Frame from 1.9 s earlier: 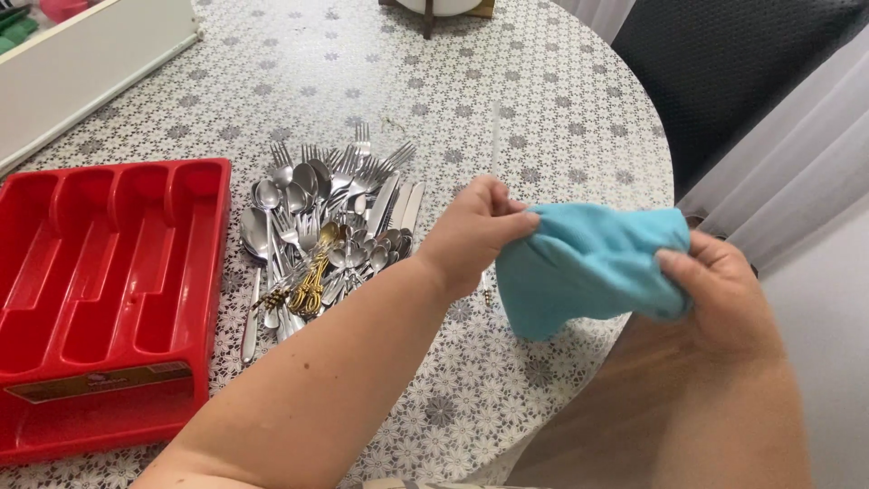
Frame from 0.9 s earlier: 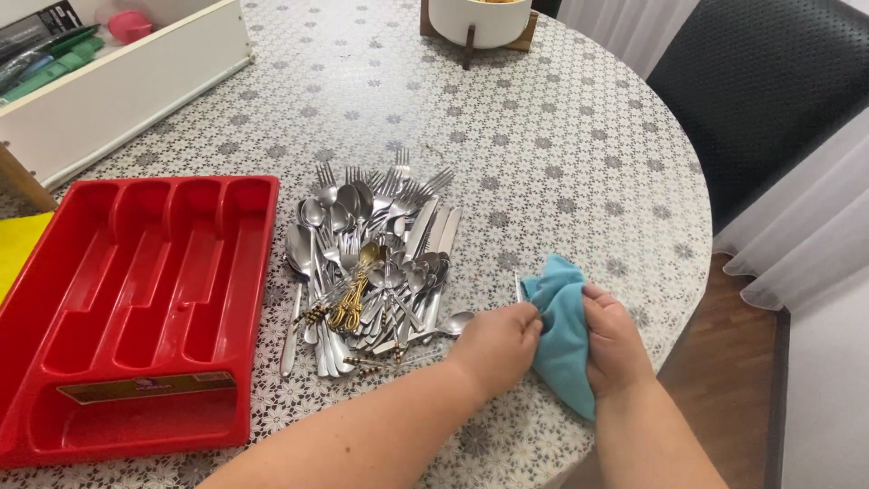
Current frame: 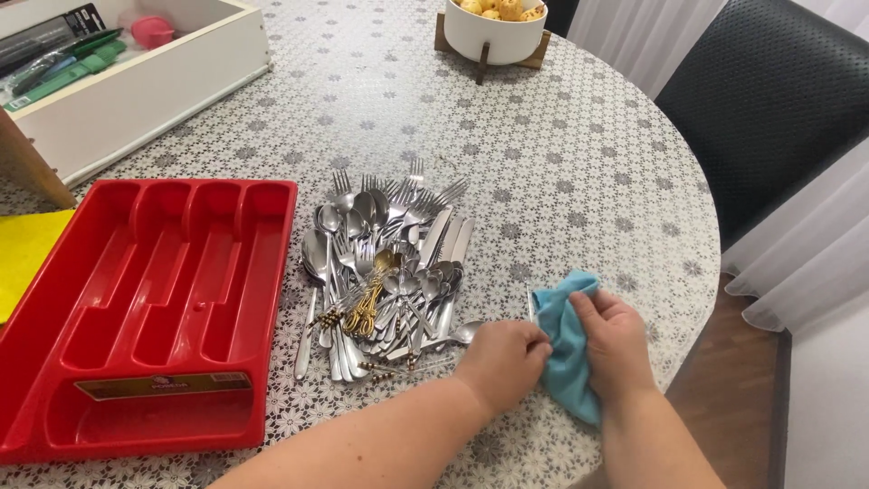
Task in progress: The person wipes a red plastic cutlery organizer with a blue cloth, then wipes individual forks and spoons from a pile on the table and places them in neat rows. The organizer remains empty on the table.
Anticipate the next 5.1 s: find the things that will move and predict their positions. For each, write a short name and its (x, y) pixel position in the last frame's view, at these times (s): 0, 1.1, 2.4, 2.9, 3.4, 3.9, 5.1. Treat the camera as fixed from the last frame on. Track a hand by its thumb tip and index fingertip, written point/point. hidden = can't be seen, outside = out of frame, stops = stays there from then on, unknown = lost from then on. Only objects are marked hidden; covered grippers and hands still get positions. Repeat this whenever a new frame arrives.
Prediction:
blue cloth: (566, 340) (560, 345) (579, 331) (581, 332) (541, 363) (553, 338) (575, 325)
small clear utensil with gold beads: hidden hidden hidden hidden hidden (546, 299) (566, 312)
left hand: (547, 346)/(545, 369) (540, 344)/(540, 355) (407, 289)/(391, 300) (418, 249)/(416, 265) (537, 268)/(545, 282) (538, 309)/(536, 313) (545, 332)/(541, 351)
right hand: (568, 297)/(562, 302) (558, 296)/(560, 295) (615, 283)/(616, 289) (619, 280)/(612, 277) (540, 289)/(545, 282) (565, 277)/(567, 280) (577, 268)/(581, 271)

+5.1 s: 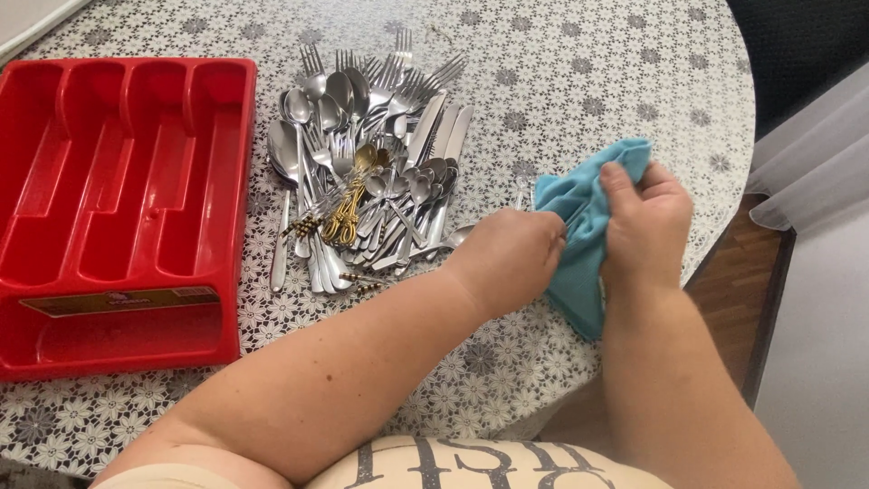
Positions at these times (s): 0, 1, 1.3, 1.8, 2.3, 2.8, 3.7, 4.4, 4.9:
blue cloth: (587, 228) (616, 205) (619, 201) (569, 247) (560, 243) (601, 228) (598, 227) (598, 226) (586, 251)
small clear utensil with gold beads: (576, 216) (523, 225) (523, 225) hidden hidden hidden hidden hidden hidden
small clear utensil with gold beads: hidden hidden hidden (554, 243) (535, 230) (517, 217) (518, 221) (518, 221) hidden
left hand: (552, 236)/(544, 257) (322, 176)/(335, 183) (362, 193)/(374, 205) (544, 253)/(551, 252) (544, 245)/(548, 251) (505, 238)/(496, 245) (439, 170)/(419, 179) (362, 135)/(369, 157) (560, 254)/(566, 255)
right hand: (598, 161)/(602, 166) (656, 166)/(663, 173) (655, 159)/(657, 161) (585, 187)/(580, 207) (550, 199)/(560, 214) (664, 178)/(660, 190) (649, 181)/(647, 190) (648, 178)/(644, 184) (624, 192)/(616, 204)

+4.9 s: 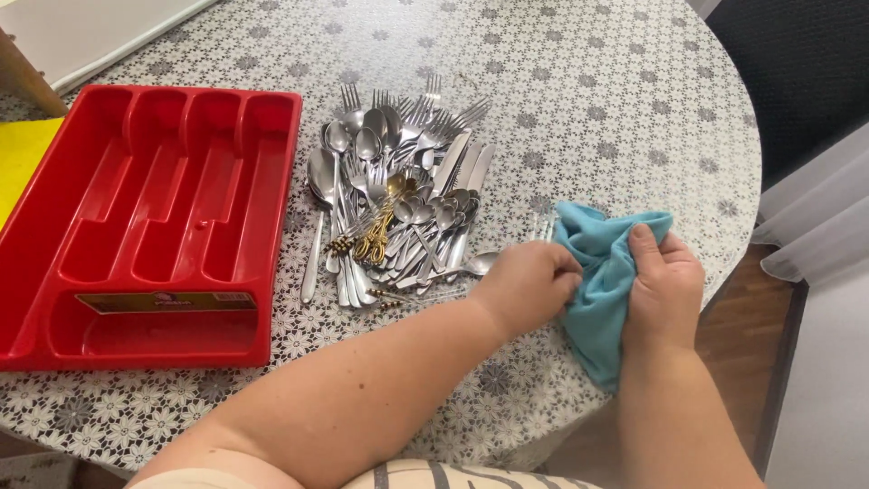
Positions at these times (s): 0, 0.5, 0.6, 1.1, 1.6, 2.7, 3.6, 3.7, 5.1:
blue cloth: (600, 278) (579, 288) (600, 265) (610, 259) (611, 258) (590, 259) (580, 265) (581, 261) (615, 235)
small clear utensil with gold beads: (587, 268) (585, 255) (584, 252) (532, 236) (530, 252) hidden hidden hidden hidden
small clear utensil with gold beads: (405, 297) (405, 297) (405, 297) (405, 297) hidden (548, 233) (564, 254) (572, 257) (527, 254)
left hand: (575, 280)/(581, 281) (566, 260)/(573, 269) (568, 262)/(565, 281) (549, 276)/(524, 280) (433, 303)/(431, 276) (536, 243)/(539, 237) (554, 254)/(558, 261) (562, 256)/(565, 265) (430, 305)/(435, 285)
right hand: (636, 224)/(629, 235) (579, 232)/(587, 243) (645, 203)/(639, 207) (656, 209)/(657, 218) (655, 207)/(654, 221) (607, 216)/(603, 220) (574, 224)/(594, 214) (577, 217)/(597, 201) (650, 198)/(656, 211)

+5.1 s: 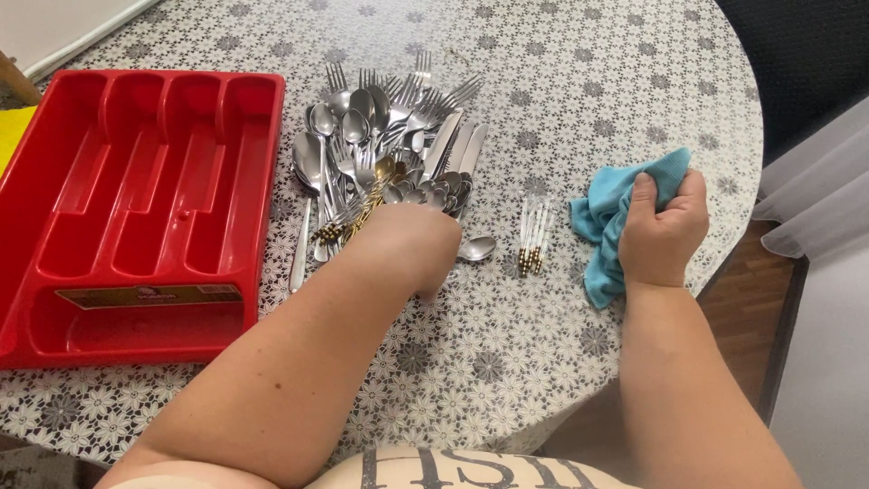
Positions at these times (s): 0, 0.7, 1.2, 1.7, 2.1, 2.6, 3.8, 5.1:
blue cloth: (614, 217) (609, 239) (594, 242) (621, 231) (615, 229) (620, 226) (601, 256) (626, 225)
small clear utensil with gold beads: hidden (586, 241) (571, 241) (533, 235) (525, 240) (525, 240) hidden hidden
small clear utensil with gold beads: hidden hidden hidden hidden hidden hidden (596, 247) (527, 228)
left hand: (425, 293)/(430, 272) (554, 269)/(560, 277) (564, 251)/(566, 265) (519, 243)/(512, 262) (494, 218)/(482, 227) (379, 181)/(383, 192) (575, 257)/(580, 263) (517, 248)/(507, 262)
right hand: (651, 178)/(657, 191) (616, 184)/(619, 199) (592, 184)/(605, 202) (666, 187)/(667, 204) (654, 186)/(655, 197) (668, 183)/(662, 200) (650, 192)/(643, 197) (669, 188)/(664, 213)

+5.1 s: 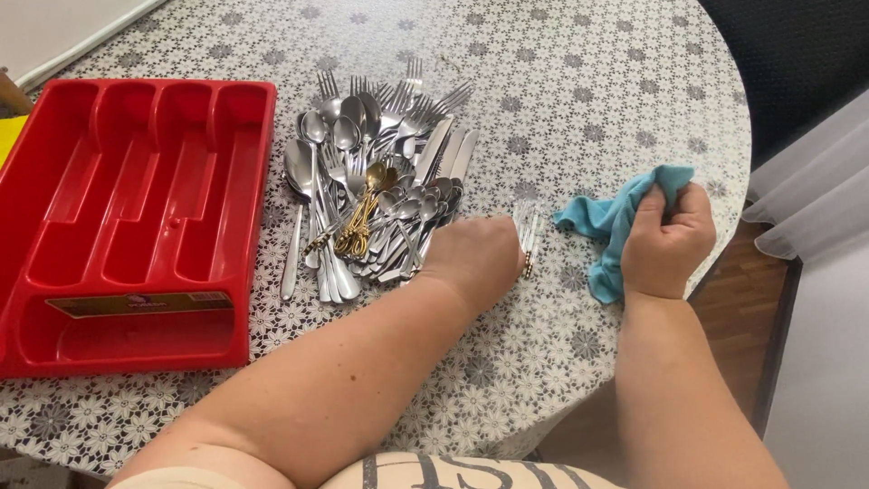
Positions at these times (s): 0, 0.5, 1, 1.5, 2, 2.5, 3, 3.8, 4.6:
blue cloth: (616, 224) (615, 220) (621, 220) (588, 233) (565, 247) (624, 236) (621, 235) (619, 233) (569, 245)
small clear utensil with gold beads: hidden hidden hidden (566, 249) (539, 232) (515, 217) (510, 233) (510, 233) hidden
small clear utensil with gold beads: hidden hidden hidden hidden hidden (334, 234) (334, 234) hidden (550, 237)
left hand: (508, 248)/(498, 262) (393, 202)/(395, 207) (388, 187)/(381, 193) (547, 255)/(557, 252) (550, 256)/(552, 263) (515, 229)/(495, 247) (484, 205)/(468, 227) (355, 190)/(351, 202) (542, 243)/(545, 250)
right hand: (659, 187)/(654, 211) (655, 187)/(654, 210) (667, 178)/(654, 205) (605, 186)/(607, 198) (566, 215)/(571, 230) (699, 193)/(695, 201) (677, 192)/(668, 211) (673, 188)/(667, 210) (569, 198)/(589, 196)

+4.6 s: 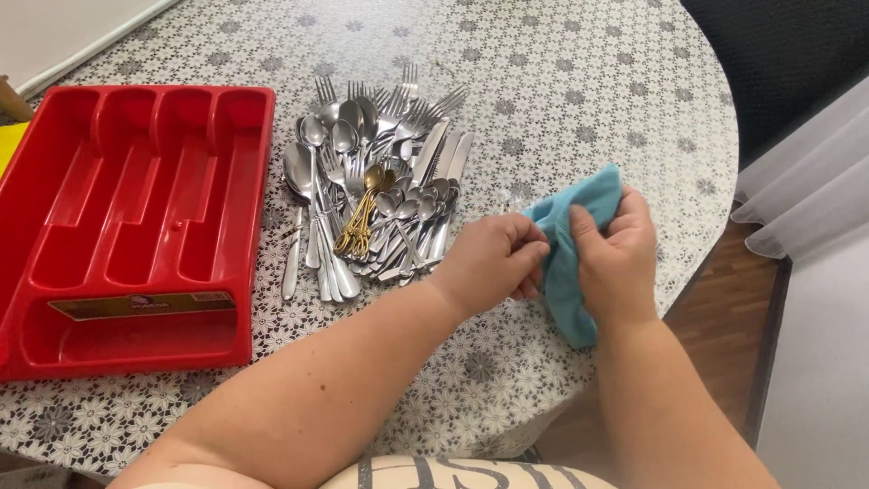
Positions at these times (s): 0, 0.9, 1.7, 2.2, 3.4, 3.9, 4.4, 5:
blue cloth: (568, 247) (639, 224) (620, 235) (626, 234) (585, 253) (585, 262) (567, 258) (614, 244)
small clear utensil with gold beads: (549, 239) (528, 222) (504, 240) hidden hidden hidden hidden hidden
small clear utensil with gold beads: (307, 221) (307, 221) (307, 221) hidden (564, 255) (561, 267) (535, 252) (510, 237)
left hand: (541, 245)/(544, 252) (545, 258)/(527, 273) (503, 219)/(473, 247) (326, 200)/(336, 207) (550, 266)/(551, 287) (543, 273)/(552, 280) (547, 275)/(554, 280) (479, 244)/(486, 255)
right hand: (567, 202)/(587, 199) (708, 179)/(709, 179) (667, 197)/(668, 203) (679, 193)/(673, 198) (599, 220)/(617, 207) (613, 206)/(604, 230) (552, 239)/(567, 242) (658, 207)/(657, 210)

